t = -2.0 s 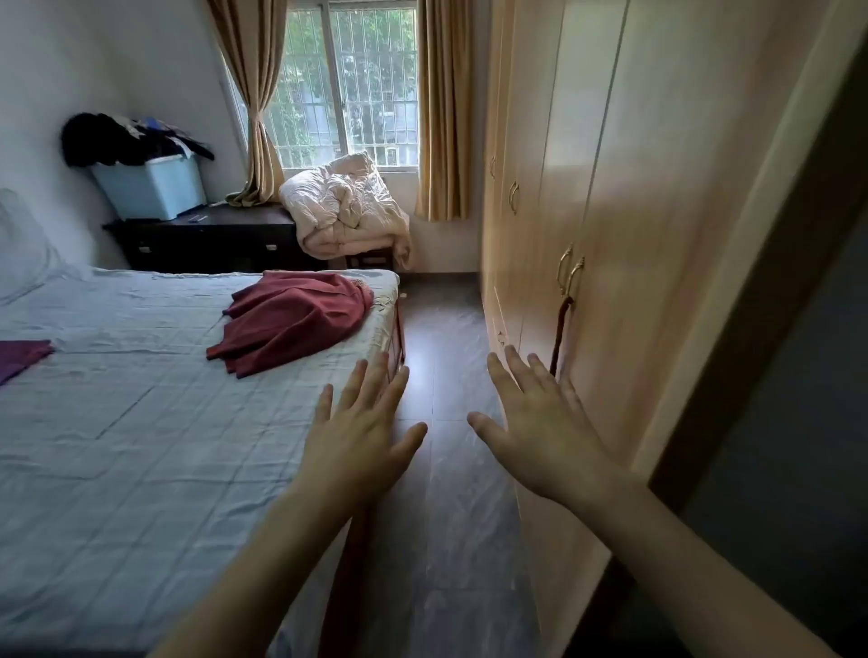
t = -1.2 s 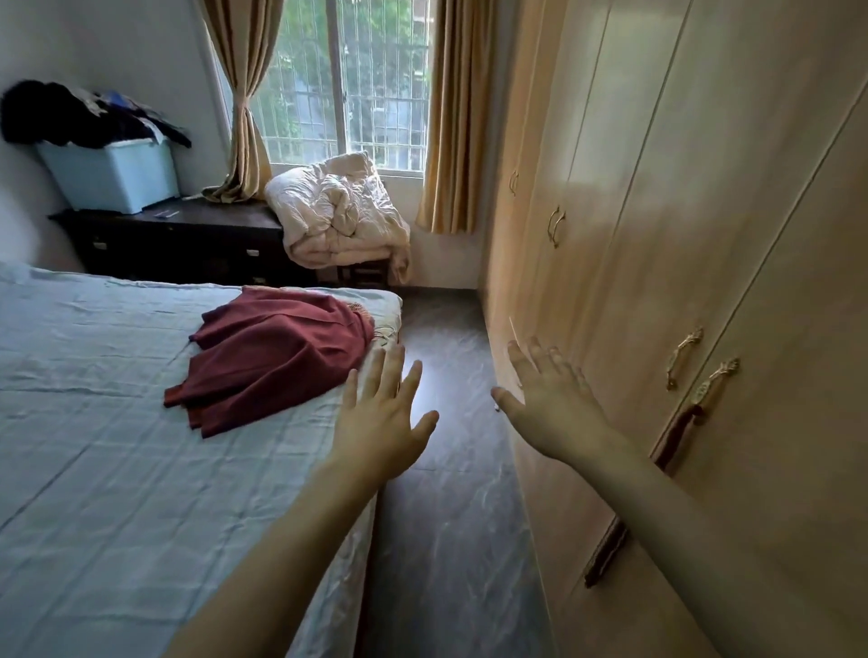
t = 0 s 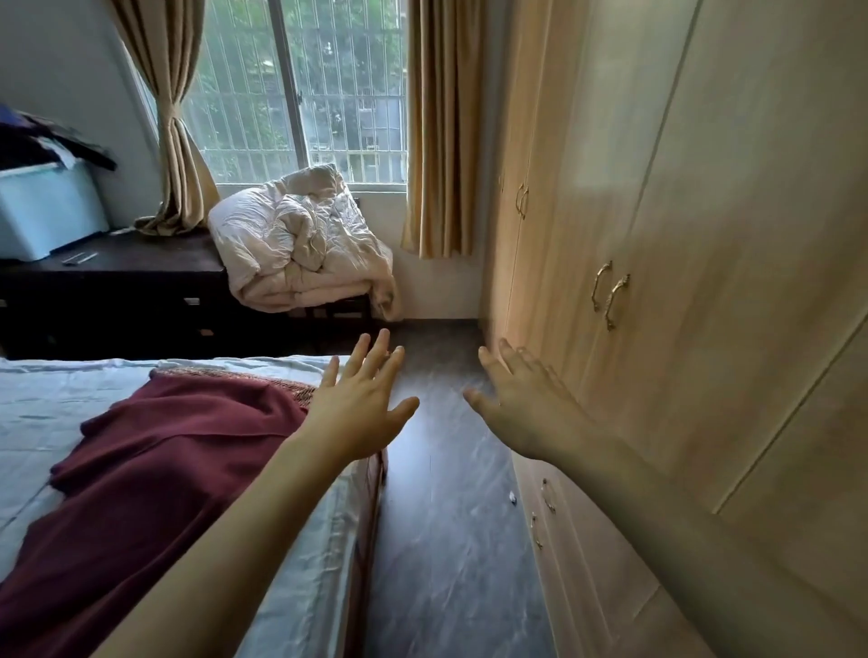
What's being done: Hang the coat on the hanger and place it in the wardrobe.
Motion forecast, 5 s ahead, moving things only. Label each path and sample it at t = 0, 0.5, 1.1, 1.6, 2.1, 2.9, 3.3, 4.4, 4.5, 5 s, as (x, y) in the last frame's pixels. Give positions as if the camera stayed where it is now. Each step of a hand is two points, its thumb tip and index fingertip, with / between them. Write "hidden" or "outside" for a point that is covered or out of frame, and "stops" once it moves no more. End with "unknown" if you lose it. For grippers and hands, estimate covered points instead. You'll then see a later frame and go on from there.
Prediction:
left hand: (415, 392)/(400, 340) (393, 297)/(386, 265) (437, 244)/(427, 219) (447, 214)/(441, 194) (436, 185)/(430, 169) (409, 174)/(400, 164) (381, 179)/(369, 169) (277, 198)/(257, 187) (268, 202)/(247, 192) (239, 225)/(218, 223)
right hand: (468, 383)/(482, 341) (424, 287)/(436, 266) (463, 227)/(469, 215) (460, 204)/(465, 191) (445, 180)/(449, 169) (410, 171)/(408, 162) (379, 172)/(373, 165) (276, 193)/(259, 188) (266, 197)/(249, 192) (226, 217)/(204, 216)

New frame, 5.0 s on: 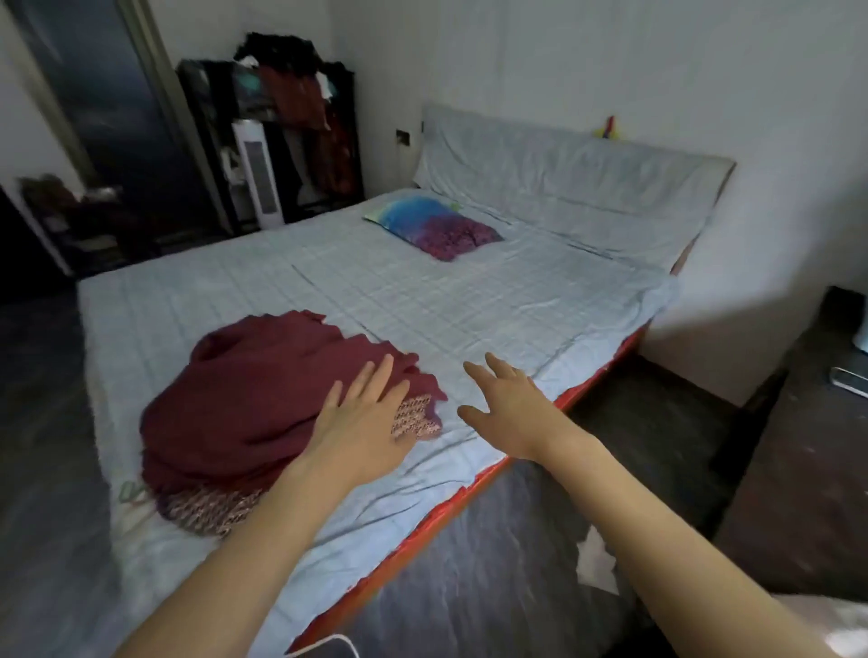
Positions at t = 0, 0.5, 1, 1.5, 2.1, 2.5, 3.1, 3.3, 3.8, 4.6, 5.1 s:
maroon coat on teal hanger: (264, 393) (264, 393) (264, 393) (264, 393) (264, 393) (245, 377) (256, 377) (259, 378) (261, 346) (299, 281) (302, 210)
left hand: (417, 426)/(407, 371) (291, 386)/(276, 354) (279, 397)/(266, 376) (301, 453)/(283, 437) (287, 450)/(277, 433) (212, 456)/(187, 480) (224, 467)/(196, 475) (227, 471)/(204, 466) (238, 438)/(215, 421) (303, 315)/(292, 317) (223, 155)/(209, 127)
right hand: (458, 406)/(465, 358) (329, 354)/(324, 320) (307, 360)/(299, 336) (300, 428)/(290, 408) (294, 445)/(286, 422) (297, 445)/(286, 421) (295, 445)/(286, 421) (295, 445)/(286, 421) (277, 419)/(273, 413) (282, 306)/(283, 309) (287, 125)/(300, 127)

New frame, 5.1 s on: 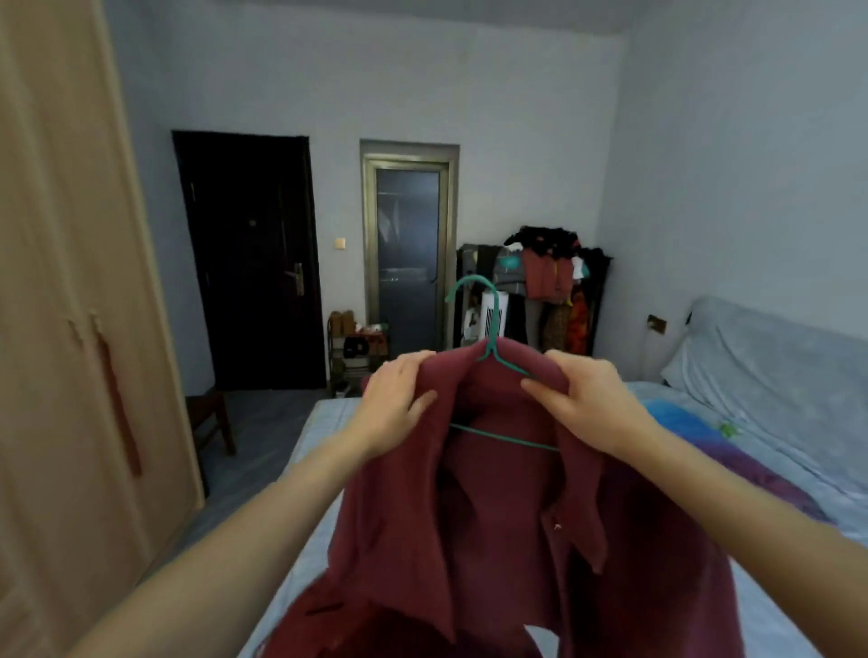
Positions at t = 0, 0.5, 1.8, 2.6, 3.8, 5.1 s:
maroon coat on teal hanger: (509, 516) (429, 422) hidden hidden hidden hidden
left hand: (432, 393)/(429, 356) (355, 272)/(348, 249) unknown
right hand: (528, 383)/(547, 391) (437, 275)/(459, 264) unknown

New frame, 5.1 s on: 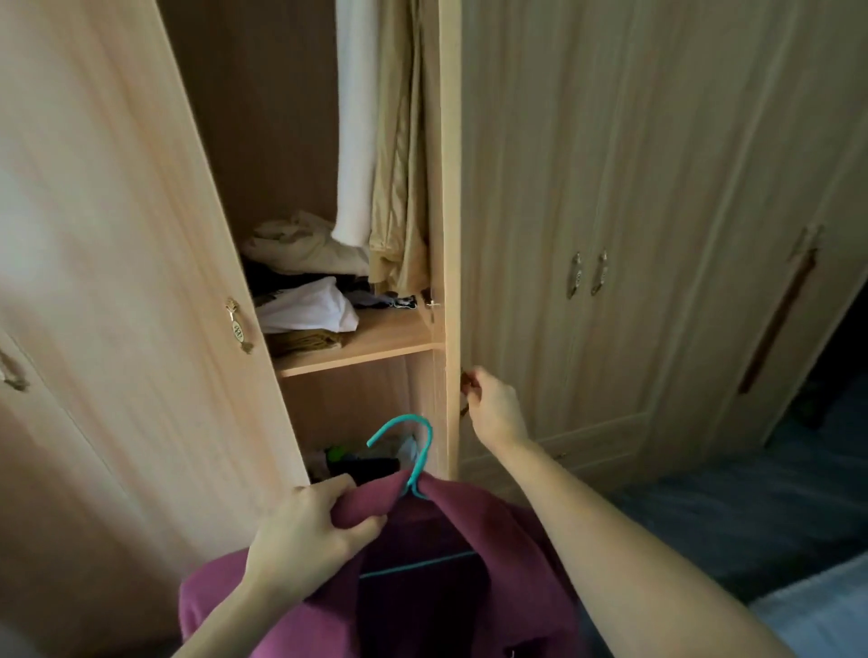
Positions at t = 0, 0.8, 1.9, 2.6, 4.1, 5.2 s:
maroon coat on teal hanger: (407, 583) (396, 609) (70, 651) (294, 426) (117, 590) outside
wooden wardrobe door with brass handle: (452, 258) outside stops
wooden wardrobe door with brass handle: (115, 271) (115, 271) (115, 271) (115, 271) outside outside
left hand: (382, 517)/(355, 515) (360, 524)/(334, 533) (60, 531)/(12, 538) (237, 360)/(253, 356) (9, 515)/(41, 473) outside
right hand: (469, 389)/(460, 381) (541, 400)/(535, 388) (129, 517)/(158, 495) (330, 361)/(328, 347) (184, 498)/(188, 469) (29, 515)/(36, 496)

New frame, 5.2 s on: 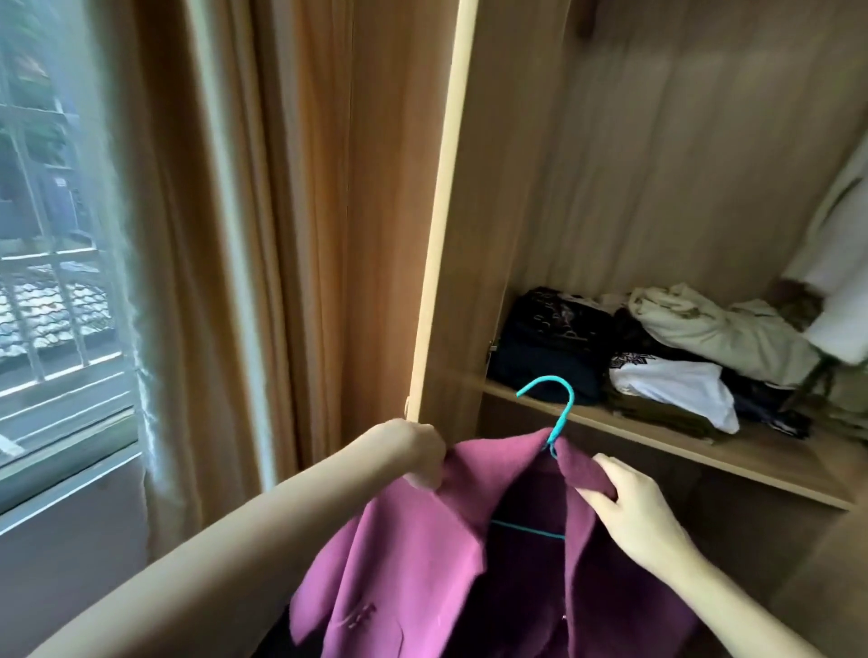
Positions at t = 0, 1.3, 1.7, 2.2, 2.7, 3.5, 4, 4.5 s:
maroon coat on teal hanger: (495, 556) (823, 396) outside outside (865, 123) outside outside outside
wooden wardrobe door with brass handle: (481, 231) (550, 161) stops
left hand: (439, 471)/(419, 462) (781, 256)/(749, 256) (823, 143)/(793, 138) (809, 99)/(790, 97) outside outside outside outside
right hand: (579, 490)/(580, 476) outside outside outside outside outside outside outside

